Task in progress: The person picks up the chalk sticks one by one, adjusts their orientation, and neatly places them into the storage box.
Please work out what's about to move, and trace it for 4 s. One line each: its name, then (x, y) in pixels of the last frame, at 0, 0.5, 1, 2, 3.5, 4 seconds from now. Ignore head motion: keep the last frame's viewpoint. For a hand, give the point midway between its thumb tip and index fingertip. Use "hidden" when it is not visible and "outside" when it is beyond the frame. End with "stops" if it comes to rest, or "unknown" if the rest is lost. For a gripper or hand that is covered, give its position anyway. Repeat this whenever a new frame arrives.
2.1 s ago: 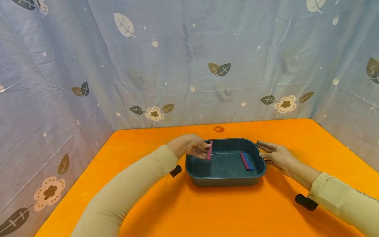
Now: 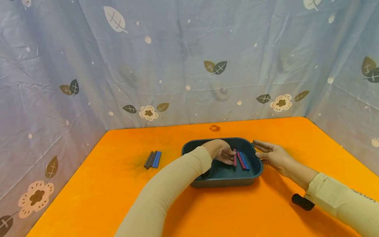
left hand: (237, 155) (237, 156) (236, 155) (213, 140) (170, 145) (151, 146)

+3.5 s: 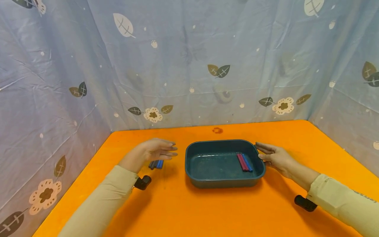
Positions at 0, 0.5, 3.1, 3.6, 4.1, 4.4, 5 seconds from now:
dark gray chalk stick: (153, 160) (153, 160) (153, 160) (150, 158) (148, 156) (149, 156) (155, 153)
left hand: (174, 145) (155, 146) unknown

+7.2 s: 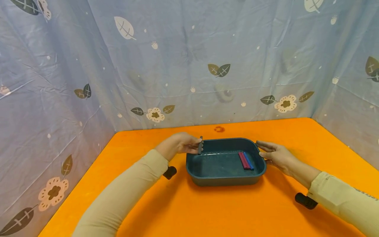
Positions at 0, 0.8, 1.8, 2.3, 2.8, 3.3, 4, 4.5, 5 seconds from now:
dark gray chalk stick: (197, 145) (212, 144) (226, 145) (230, 152) (234, 157) (237, 161) stops

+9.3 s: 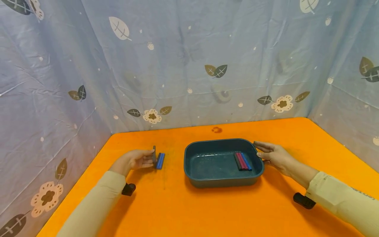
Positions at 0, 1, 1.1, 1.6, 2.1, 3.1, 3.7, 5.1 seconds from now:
dark gray chalk stick: (155, 156) (174, 154) (176, 153) (191, 149) (202, 146) (222, 146) (226, 153) (235, 161)
left hand: (156, 153) (176, 152) (178, 151) (192, 147) (204, 145) (225, 145) (229, 151) (233, 155)

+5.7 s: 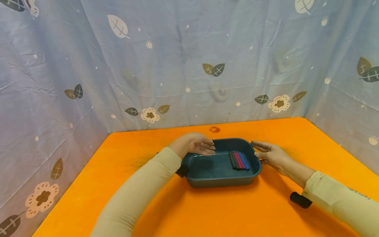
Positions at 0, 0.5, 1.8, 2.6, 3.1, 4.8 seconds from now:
left hand: (215, 144) (198, 135) (169, 142) (152, 150) (154, 156) unknown

